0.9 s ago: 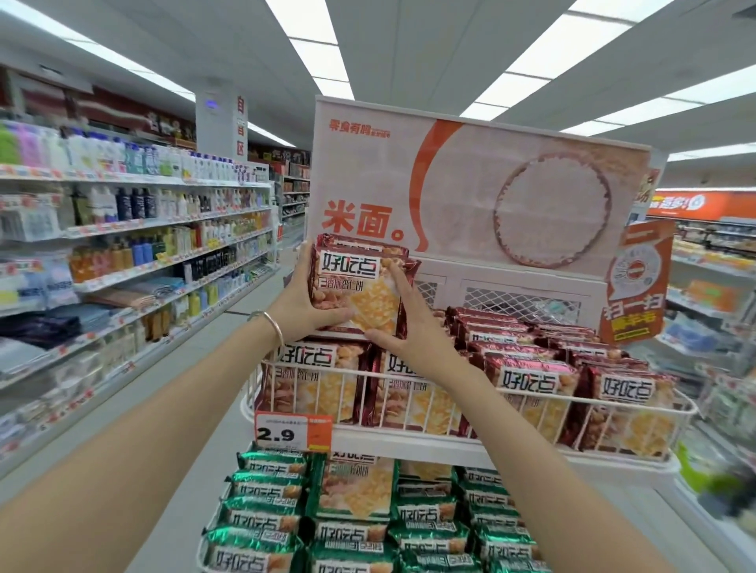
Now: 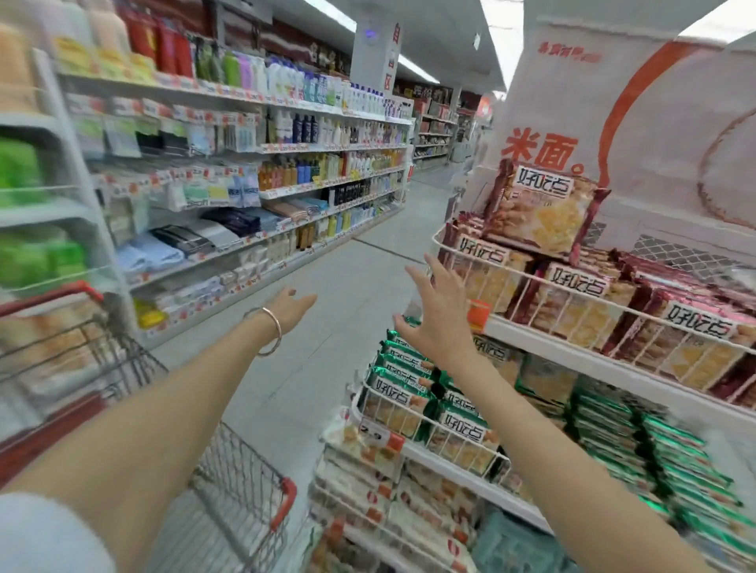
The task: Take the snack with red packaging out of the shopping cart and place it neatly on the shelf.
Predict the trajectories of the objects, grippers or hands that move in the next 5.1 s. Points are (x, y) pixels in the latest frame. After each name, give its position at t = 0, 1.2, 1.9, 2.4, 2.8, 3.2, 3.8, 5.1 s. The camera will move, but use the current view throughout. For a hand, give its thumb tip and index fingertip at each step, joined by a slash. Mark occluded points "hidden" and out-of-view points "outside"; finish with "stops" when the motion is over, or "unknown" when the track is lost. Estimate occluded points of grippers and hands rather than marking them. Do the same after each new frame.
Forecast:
red biscuit packet: hidden (13, 557) (54, 548) (128, 512) (77, 523) (67, 563) (66, 566) (162, 394)
red biscuit packet: hidden (68, 501) (68, 501) (68, 501) (68, 501) (70, 517) (99, 491) (171, 439)
left hand: (315, 295)/(293, 291) outside outside (87, 570)/(80, 560) (61, 542)/(89, 559) outside outside (170, 376)/(153, 393)
right hand: (394, 315)/(406, 270) (142, 498)/(145, 487) (83, 549)/(83, 545) (120, 516)/(132, 509) (120, 520)/(111, 529) (92, 506)/(115, 479) (114, 475)/(116, 478) (194, 386)/(191, 391)

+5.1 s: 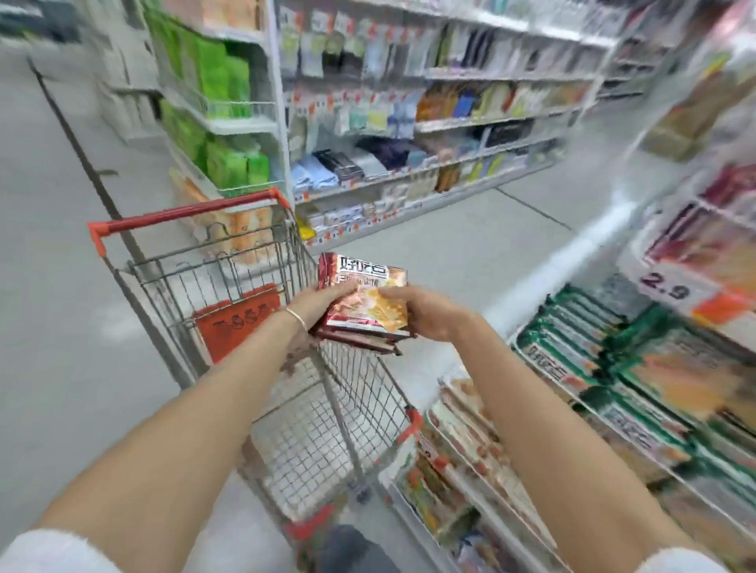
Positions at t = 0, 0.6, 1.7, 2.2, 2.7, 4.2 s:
red biscuit packet: (364, 297) outside outside outside outside outside
red biscuit packet: (359, 338) outside hidden hidden hidden hidden
left hand: (366, 283)/(341, 294) outside outside unknown
right hand: (378, 297)/(373, 301) outside outside outside outside outside

